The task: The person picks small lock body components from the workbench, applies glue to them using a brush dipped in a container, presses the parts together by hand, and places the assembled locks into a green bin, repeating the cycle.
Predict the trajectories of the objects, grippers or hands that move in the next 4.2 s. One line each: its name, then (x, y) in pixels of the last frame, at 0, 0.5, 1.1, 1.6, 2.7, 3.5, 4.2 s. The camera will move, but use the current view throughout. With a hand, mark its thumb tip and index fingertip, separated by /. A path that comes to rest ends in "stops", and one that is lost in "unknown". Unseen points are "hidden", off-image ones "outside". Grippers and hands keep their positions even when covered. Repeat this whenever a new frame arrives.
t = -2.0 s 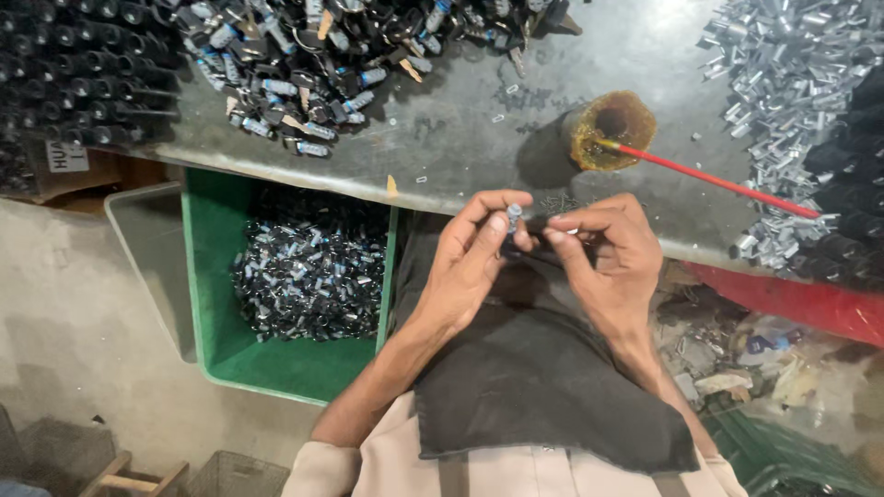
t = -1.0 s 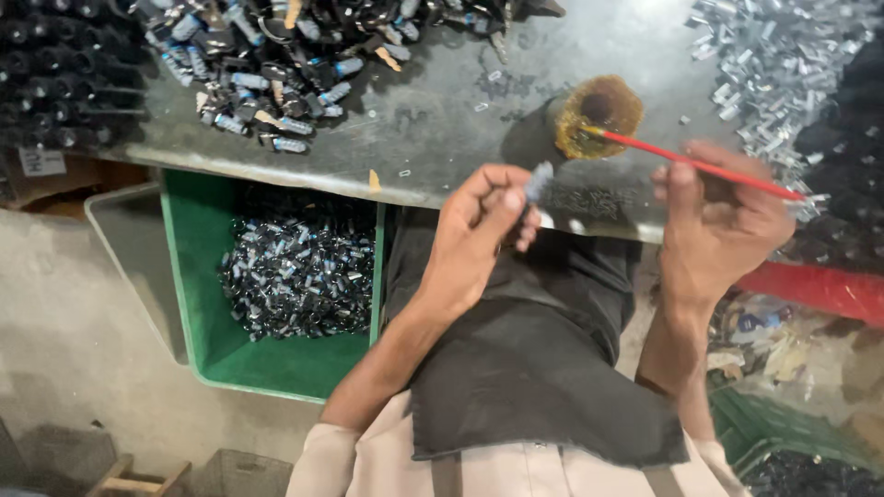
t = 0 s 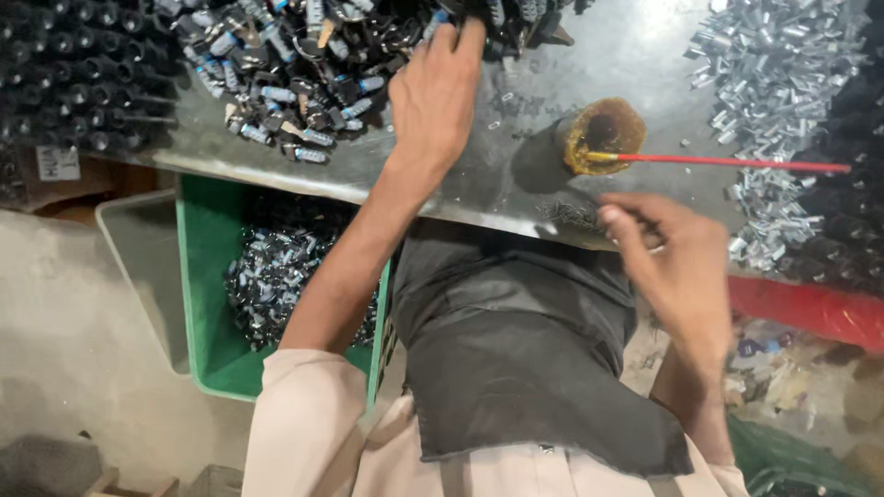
lock cylinder with keys: (438, 22) (441, 152) (486, 228) (514, 198) (508, 190) (503, 207) (533, 244)
left hand: (461, 72)/(465, 54) (431, 148)/(430, 141) (514, 240)/(514, 236) (526, 200)/(510, 201) (521, 188)/(505, 198) (509, 218)/(519, 196) (520, 243)/(540, 232)
right hand: (612, 211)/(612, 196) (550, 226)/(554, 200) (526, 245)/(534, 233) (532, 219)/(541, 210) (533, 223)/(538, 210) (549, 239)/(561, 233) (545, 251)/(572, 222)

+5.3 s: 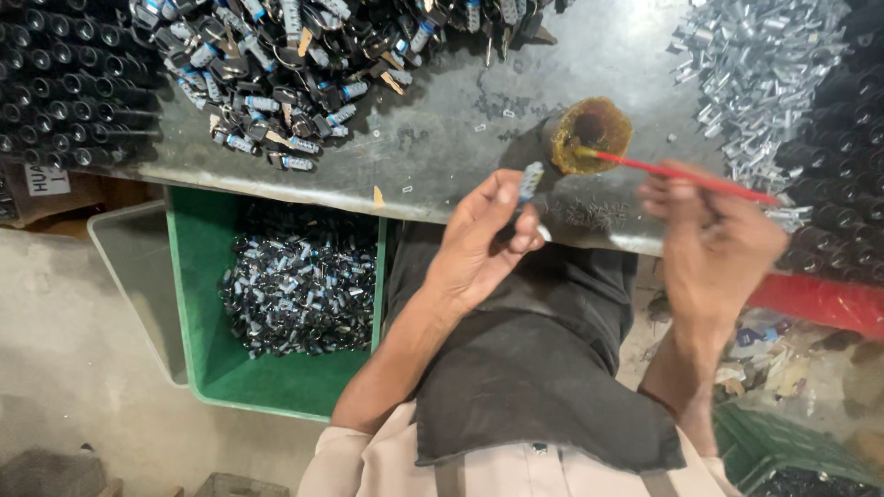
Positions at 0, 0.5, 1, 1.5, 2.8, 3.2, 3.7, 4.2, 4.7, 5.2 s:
red-handled glue brush: (677, 175) (699, 143) (699, 143) (699, 143) (699, 143) (701, 172) (686, 181) (703, 100) stops
lock cylinder with keys: hidden hidden (441, 134) (514, 231) (538, 251) (536, 166) (540, 182) hidden hidden hidden
lock cylinder with keys: hidden hidden hidden hidden hidden hidden hidden hidden (444, 129) (499, 225)
left hand: (505, 192)/(523, 191) (374, 209)/(367, 198) (436, 149)/(423, 136) (506, 235)/(501, 192) (534, 260)/(521, 246) (532, 184)/(525, 168) (535, 204)/(520, 195) (384, 138)/(393, 112) (437, 134)/(439, 120) (496, 238)/(507, 214)
right hand: (677, 187)/(673, 172) (503, 243)/(498, 210) (531, 246)/(529, 232) (532, 242)/(538, 230) (571, 239)/(589, 197) (689, 172)/(696, 162) (658, 186)/(654, 179) (512, 243)/(507, 214) (538, 247)/(546, 253) (530, 243)/(541, 233)

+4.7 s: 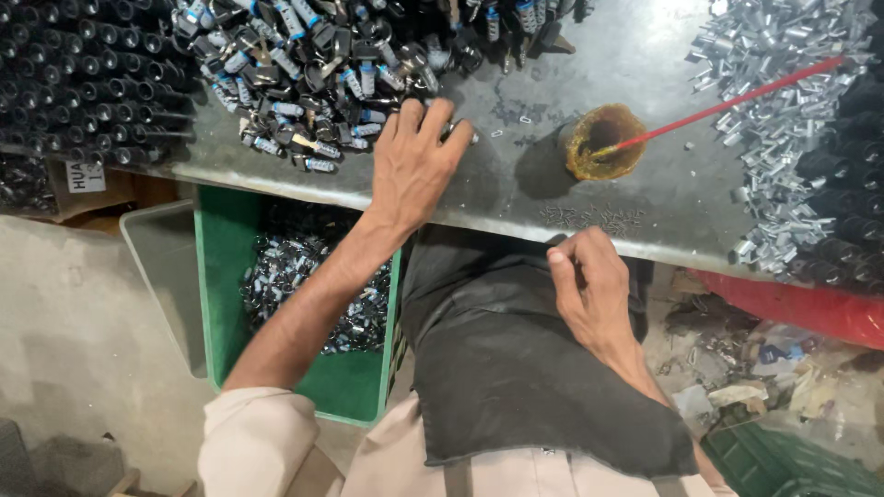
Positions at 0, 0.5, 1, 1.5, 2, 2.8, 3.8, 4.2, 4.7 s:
red-handled glue brush: (718, 108) (718, 108) (718, 108) (714, 139) (746, 188) (721, 106) (721, 106) (735, 155) (708, 169)
lock cylinder with keys: (461, 134) (513, 229) (534, 248) (555, 177) (553, 198) hidden hidden hidden hidden
lock cylinder with keys: hidden (468, 111) (468, 111) (468, 111) (468, 111) (444, 163) (539, 248) (564, 177) (545, 213)
left hand: (455, 139)/(457, 125) (510, 241)/(521, 218) (524, 254)/(545, 239) (537, 185)/(549, 179) (539, 209)/(560, 204) (438, 170)/(455, 167) (522, 260)/(537, 242) (540, 186)/(559, 180) (514, 208)/(550, 206)
right hand: (551, 252)/(560, 258) (544, 247)/(555, 237) (544, 261)/(560, 246) (701, 149)/(705, 141) (745, 180)/(753, 173) (543, 254)/(534, 225) (631, 209)/(633, 191) (728, 151)/(729, 144) (685, 194)/(689, 177)

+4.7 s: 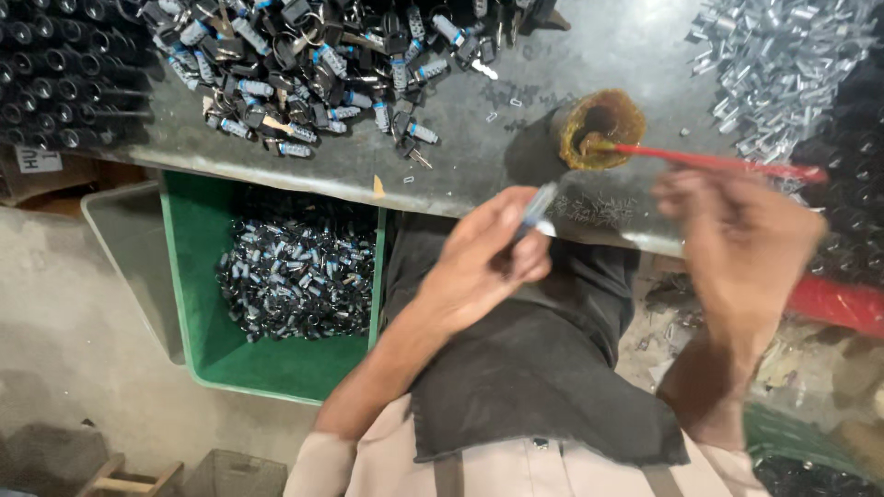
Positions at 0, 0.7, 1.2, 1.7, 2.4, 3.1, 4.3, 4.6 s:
red-handled glue brush: (707, 160) (714, 89) (714, 89) (714, 89) (714, 89) (714, 89) (748, 190) (736, 142)
lock cylinder with keys: (421, 134) (428, 131) (489, 229) (519, 237) (522, 245) (529, 247) (556, 176) (473, 300)
left hand: (505, 201)/(543, 198) (429, 142)/(427, 121) (479, 234)/(497, 236) (509, 250)/(521, 238) (510, 250)/(530, 236) (522, 253)/(537, 234) (526, 187)/(546, 184) (477, 292)/(479, 278)
right hand: (680, 185)/(684, 166) (539, 238)/(531, 221) (544, 241)/(541, 231) (530, 250)/(540, 242) (534, 256)/(546, 248) (539, 259)/(558, 252) (750, 189)/(746, 185) (598, 237)/(605, 209)

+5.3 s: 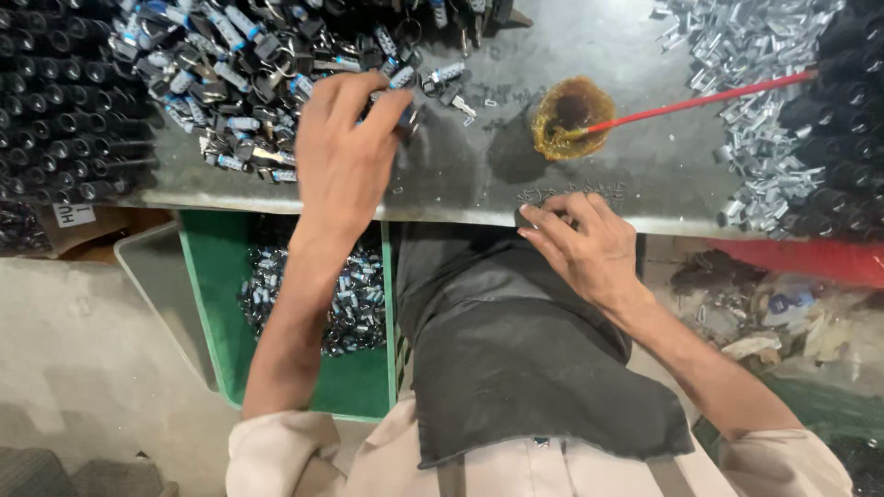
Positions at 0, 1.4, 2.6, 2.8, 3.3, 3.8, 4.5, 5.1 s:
red-handled glue brush: (691, 104) (691, 104) (707, 158) (722, 160) (684, 102) stops
lock cylinder with keys: (405, 116) (500, 228) (529, 155) (533, 162) hidden hidden hidden hidden
lock cylinder with keys: (445, 75) (445, 75) (445, 75) (445, 75) (445, 75) (411, 172) (510, 242) (514, 208)
left hand: (385, 136)/(400, 104) (498, 242)/(506, 217) (502, 174)/(523, 167) (509, 170)/(534, 162) (412, 177)/(404, 171) (413, 167)/(412, 162) (503, 254)/(516, 239) (498, 229)/(504, 211)
right hand: (527, 236)/(527, 213) (530, 248)/(537, 236) (732, 152)/(721, 152) (732, 155)/(733, 150) (540, 240)/(536, 212) (530, 232)/(526, 211) (525, 257)/(532, 244) (633, 158)/(690, 107)

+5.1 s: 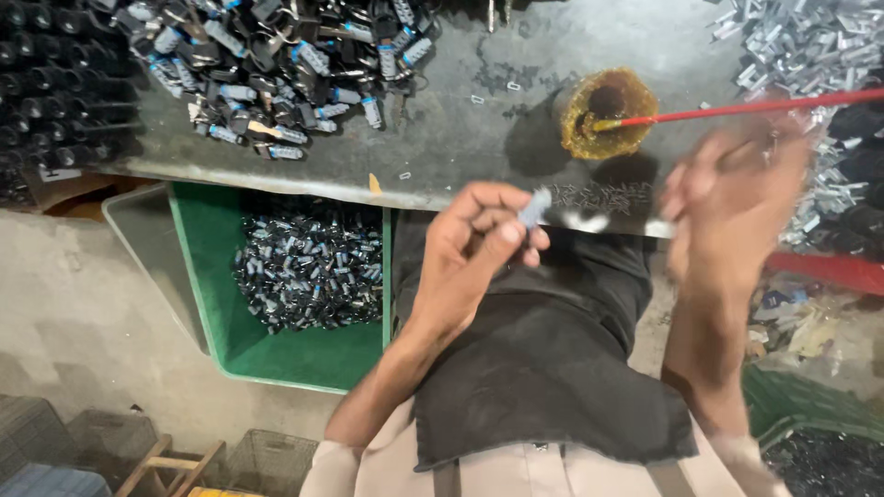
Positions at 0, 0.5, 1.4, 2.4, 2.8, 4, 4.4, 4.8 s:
red-handled glue brush: (736, 109) (748, 166) (734, 100) (734, 100) (734, 100) (734, 100) (734, 100) (749, 166)
lock cylinder with keys: (533, 210) (556, 152) hidden hidden hidden hidden hidden hidden
lock cylinder with keys: hidden hidden (429, 40) (527, 231) (534, 189) (520, 236) (540, 201) (558, 150)
left hand: (513, 229)/(520, 209) (525, 167)/(550, 160) (444, 75)/(441, 59) (522, 224)/(519, 236) (536, 189)/(523, 191) (514, 253)/(521, 231) (517, 218)/(528, 200) (525, 166)/(547, 158)
right hand: (668, 163)/(739, 111) (788, 161)/(777, 162) (529, 230)/(529, 189) (535, 238)/(543, 228) (547, 209)/(553, 198) (535, 248)/(546, 236) (700, 133)/(758, 84) (771, 156)/(767, 155)

